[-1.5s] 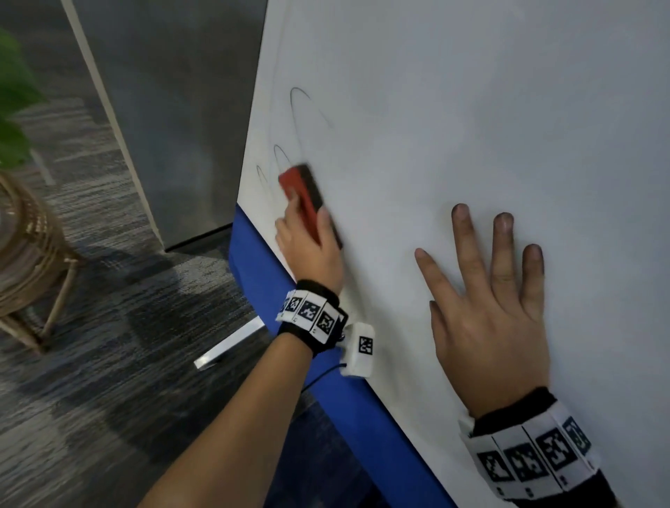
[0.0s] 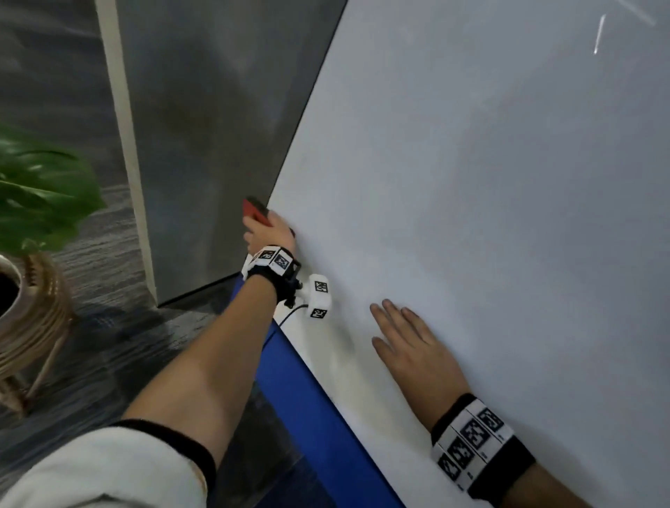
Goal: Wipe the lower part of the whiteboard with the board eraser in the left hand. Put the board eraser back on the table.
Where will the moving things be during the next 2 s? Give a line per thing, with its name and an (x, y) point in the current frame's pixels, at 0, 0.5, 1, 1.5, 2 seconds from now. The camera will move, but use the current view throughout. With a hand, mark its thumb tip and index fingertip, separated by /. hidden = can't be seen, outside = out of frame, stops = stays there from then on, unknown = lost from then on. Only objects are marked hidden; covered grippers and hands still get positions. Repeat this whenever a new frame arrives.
red and black board eraser: (262, 215) (315, 176) outside hidden hidden
left hand: (270, 214)/(254, 221) (330, 186)/(302, 164) outside/(472, 475) unknown
right hand: (399, 352)/(390, 347) (494, 418)/(471, 390) outside unknown

